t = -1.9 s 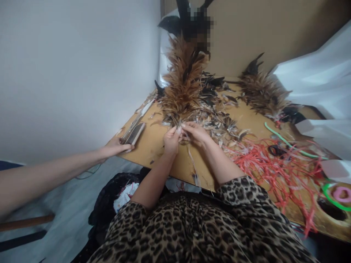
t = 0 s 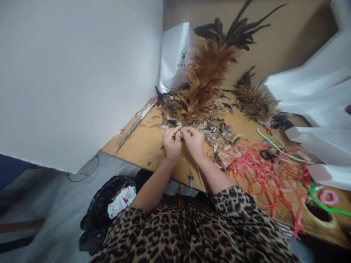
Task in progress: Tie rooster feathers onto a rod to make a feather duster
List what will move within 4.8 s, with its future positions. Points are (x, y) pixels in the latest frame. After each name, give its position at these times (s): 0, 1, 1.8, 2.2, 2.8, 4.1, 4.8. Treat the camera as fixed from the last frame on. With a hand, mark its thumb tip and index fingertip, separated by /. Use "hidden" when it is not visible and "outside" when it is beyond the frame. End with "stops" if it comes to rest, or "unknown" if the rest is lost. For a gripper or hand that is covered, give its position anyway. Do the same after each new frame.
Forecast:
brown and black feather duster: (207, 75) (209, 78) (209, 88) (200, 74) (198, 79) (178, 80) (165, 83)
left hand: (179, 131)/(181, 127) (186, 133)/(186, 136) (180, 132)/(180, 126) (186, 132)/(185, 126) (183, 134)/(184, 132) (178, 131)/(177, 134) (172, 131)/(172, 129)
right hand: (183, 130)/(180, 130) (185, 129)/(188, 136) (181, 130)/(181, 133) (185, 129)/(184, 134) (181, 131)/(182, 135) (181, 134)/(182, 139) (197, 118)/(198, 122)

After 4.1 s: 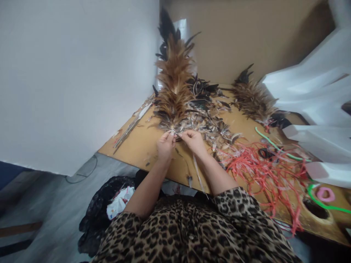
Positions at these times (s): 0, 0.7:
brown and black feather duster: (175, 79) (162, 82)
right hand: (179, 134)/(181, 139) (196, 118)/(196, 121)

